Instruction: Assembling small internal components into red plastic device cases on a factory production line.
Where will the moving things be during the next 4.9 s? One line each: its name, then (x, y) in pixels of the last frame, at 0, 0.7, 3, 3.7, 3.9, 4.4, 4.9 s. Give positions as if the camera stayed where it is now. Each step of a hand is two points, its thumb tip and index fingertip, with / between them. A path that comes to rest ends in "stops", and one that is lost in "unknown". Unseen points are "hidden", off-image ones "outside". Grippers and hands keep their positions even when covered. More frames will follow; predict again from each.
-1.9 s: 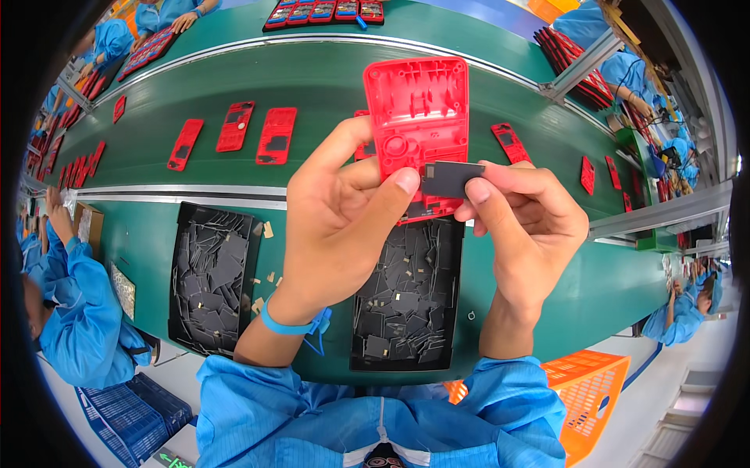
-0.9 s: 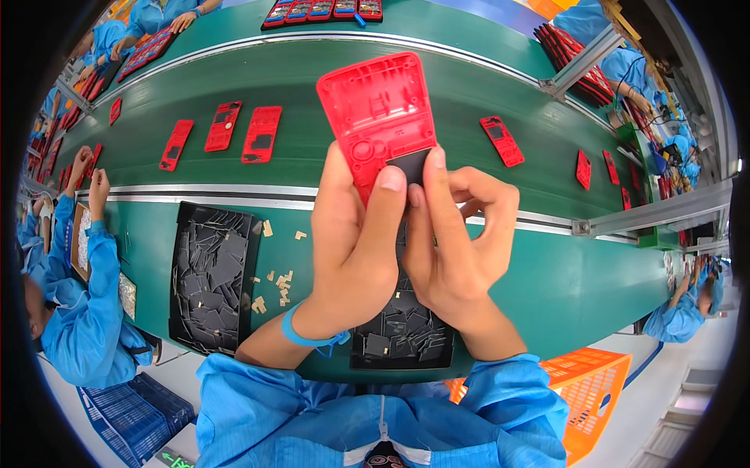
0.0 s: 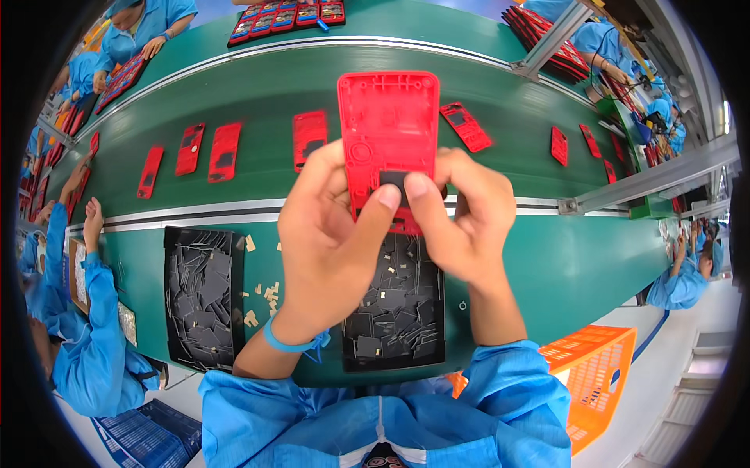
red plastic device case: (389, 146) (456, 152) stops
red plastic device case: (559, 145) (559, 145) (364, 134) (345, 127) (353, 133) (357, 138) (366, 135)
small flat black component: (398, 185) (459, 160) (459, 160) (459, 160) (459, 160) (459, 160) hidden
small flat black component: hidden hidden hidden hidden hidden (428, 249) (480, 179)
left hand: (388, 193)/(367, 134) (351, 172)/(348, 130) (360, 169)/(343, 131) (340, 151)/(327, 129) (356, 162)/(336, 139) (353, 158)/(341, 123) (319, 142)/(344, 132)
right hand: (408, 171)/(418, 182) (540, 152)/(560, 150) outside (450, 209)/(451, 211) (417, 261)/(426, 248) (418, 248)/(427, 245) (435, 147)/(476, 164)

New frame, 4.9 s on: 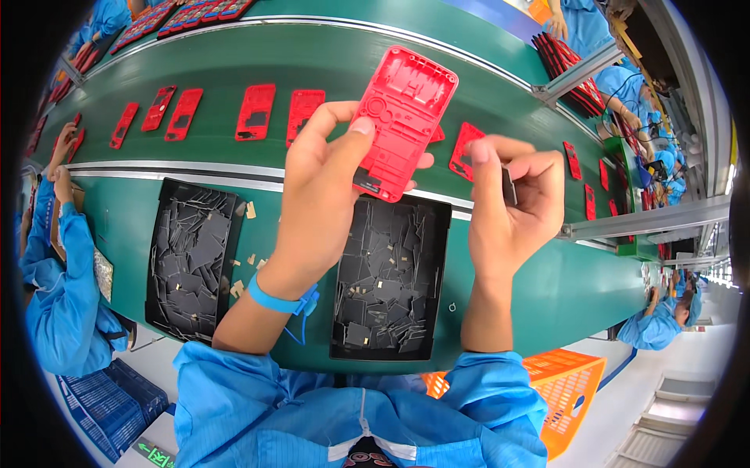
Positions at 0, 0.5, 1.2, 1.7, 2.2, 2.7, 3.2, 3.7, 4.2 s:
red plastic device case: (401, 123) (391, 121) (409, 116) (410, 120) (415, 121) (388, 111) (415, 128) (458, 115) (481, 159)
small flat black component: (507, 186) (420, 150) (450, 155) (438, 159) (436, 160) (407, 150) (421, 168) (458, 131) (486, 167)
left hand: (366, 117)/(388, 114) (361, 126)/(377, 107) (397, 146)/(395, 116) (400, 150)/(398, 125) (406, 154)/(401, 131) (395, 149)/(401, 115) (414, 170)/(417, 125) (401, 165)/(389, 114) (397, 153)/(399, 121)
right hand: (471, 148)/(506, 171) (429, 171)/(427, 141) (465, 166)/(477, 146) (456, 172)/(467, 151) (454, 168)/(460, 152) (419, 180)/(426, 149) (431, 180)/(442, 181) (468, 126)/(466, 143) (537, 168)/(549, 171)

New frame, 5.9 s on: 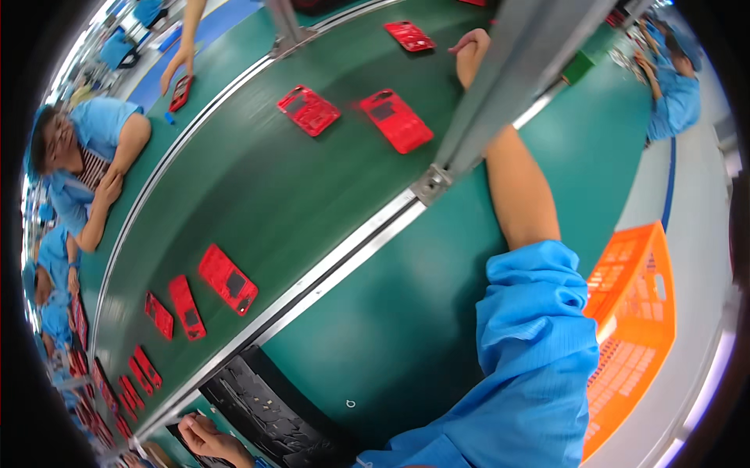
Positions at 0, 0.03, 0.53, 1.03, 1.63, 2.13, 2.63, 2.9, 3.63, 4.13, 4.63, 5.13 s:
red plastic device case: (409, 36) (409, 36) (409, 36) (409, 36) (409, 36) (409, 36) (402, 59) (433, 66) (546, 94) (355, 358) outside (170, 448)
red plastic device case: (479, 66) (479, 66) (479, 66) (479, 66) (479, 66) (479, 66) (479, 66) (458, 66) (552, 87) (395, 300) (373, 349) (348, 399)
left hand: (185, 416)/(192, 413) (187, 420)/(195, 418) (204, 422)/(211, 419) (208, 417)/(217, 413) (209, 415)/(217, 410) (211, 413)/(219, 407) (214, 407)/(222, 402) (217, 406)/(226, 402) (211, 395)/(222, 394) (203, 384)/(211, 382) (251, 414)/(246, 401) (151, 410)/(145, 393)
right hand: (476, 45)/(471, 46) (473, 41)/(464, 42) (451, 23)/(443, 22) (447, 30)/(439, 29) (425, 33)/(416, 29) (402, 44)/(395, 28) (417, 58)/(417, 43) (438, 60)/(459, 56) (542, 89)/(553, 114) (389, 304)/(426, 286) (269, 399)/(267, 389) (282, 405)/(272, 398)

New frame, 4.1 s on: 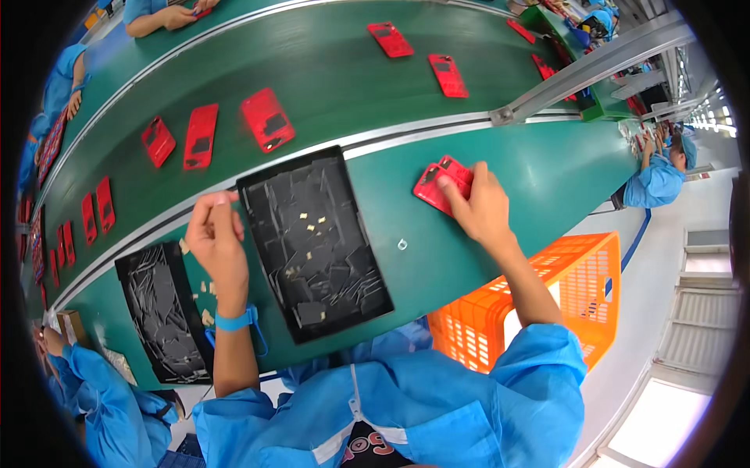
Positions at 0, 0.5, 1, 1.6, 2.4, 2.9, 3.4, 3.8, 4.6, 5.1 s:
red plastic device case: (443, 187) (322, 249) (202, 178) (210, 159) (207, 163) (229, 141) (223, 125) (236, 129) (282, 137) (265, 135)
red plastic device case: (457, 174) (438, 198) (416, 223) stops
small flat black component: hidden hidden hidden hidden hidden (290, 256) (273, 254) (306, 127) (336, 82) (338, 68)
left hand: (219, 197)/(230, 199) (313, 218)/(310, 203) (166, 160)/(171, 138) (177, 123)/(194, 110) (181, 127)/(196, 118) (198, 126)/(220, 111) (195, 123)/(195, 106) (206, 124)/(206, 113) (254, 141)/(251, 126) (225, 128)/(253, 121)
right hand: (449, 178)/(475, 178) (352, 200)/(359, 185) (317, 246)/(310, 232) (292, 256)/(288, 248) (329, 260)/(309, 243) (312, 268)/(313, 256) (308, 247)/(287, 243) (327, 150)/(337, 135) (359, 90)/(365, 63) (367, 80)/(373, 48)

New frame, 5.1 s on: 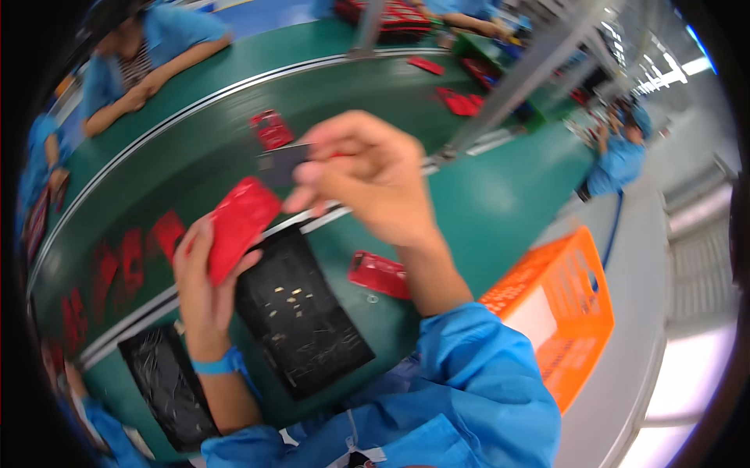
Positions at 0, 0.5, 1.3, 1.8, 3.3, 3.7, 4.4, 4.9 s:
red plastic device case: (238, 227) (211, 225) (177, 227) (145, 245) (151, 246) (295, 159) (271, 167) (271, 167)
red plastic device case: (381, 275) (381, 275) (381, 275) (381, 275) (381, 275) (381, 275) (381, 275) (364, 262)
small flat black component: (285, 165) (161, 228) (159, 258) (172, 251) (173, 261) (305, 162) (280, 171) (280, 171)
left hand: (204, 219)/(226, 208) (219, 220)/(233, 207) (220, 233)/(214, 199) (231, 239)/(210, 205) (239, 249)/(204, 203) (208, 237)/(184, 203) (191, 232)/(197, 210) (250, 250)/(251, 231)
right hand: (309, 171)/(310, 141) (296, 189)/(297, 172) (272, 222)/(264, 205) (257, 232)/(241, 207) (259, 233)/(274, 233) (334, 149)/(337, 150) (386, 274)/(394, 245) (372, 239)/(372, 229)

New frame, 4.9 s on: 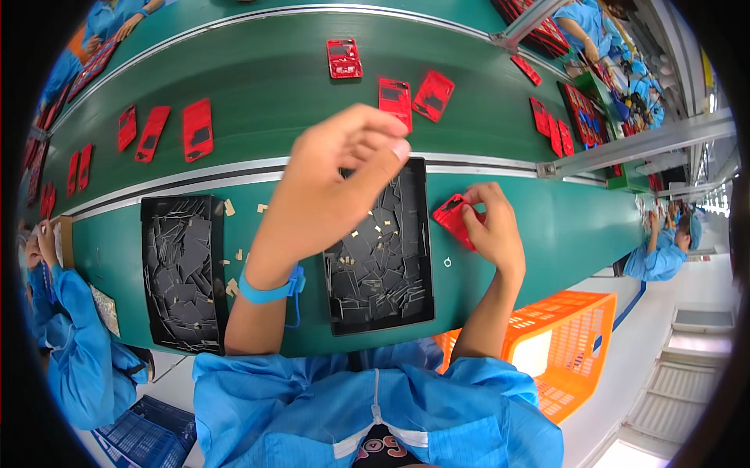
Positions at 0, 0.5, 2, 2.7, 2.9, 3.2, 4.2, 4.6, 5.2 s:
red plastic device case: (461, 221) (423, 135) (360, 49) (364, 43) (360, 41) (358, 45) (390, 49) (453, 64) (418, 54)
small flat black component: hidden hidden outside outside outside (400, 15) (412, 82) (452, 74) (420, 63)
left hand: (402, 154)/(403, 137) (392, 137)/(386, 131) (352, 110)/(335, 70) (361, 112)/(337, 66) (358, 113)/(336, 69) (357, 116)/(340, 73) (382, 144)/(376, 88) (337, 101)/(321, 69) (358, 111)/(352, 84)
right hand: (467, 204)/(470, 196) (498, 157)/(493, 149) (411, 109)/(413, 85) (415, 107)/(418, 85) (414, 108)/(415, 87) (405, 115)/(410, 89) (384, 134)/(410, 150) (439, 85)/(439, 101) (516, 127)/(523, 128)

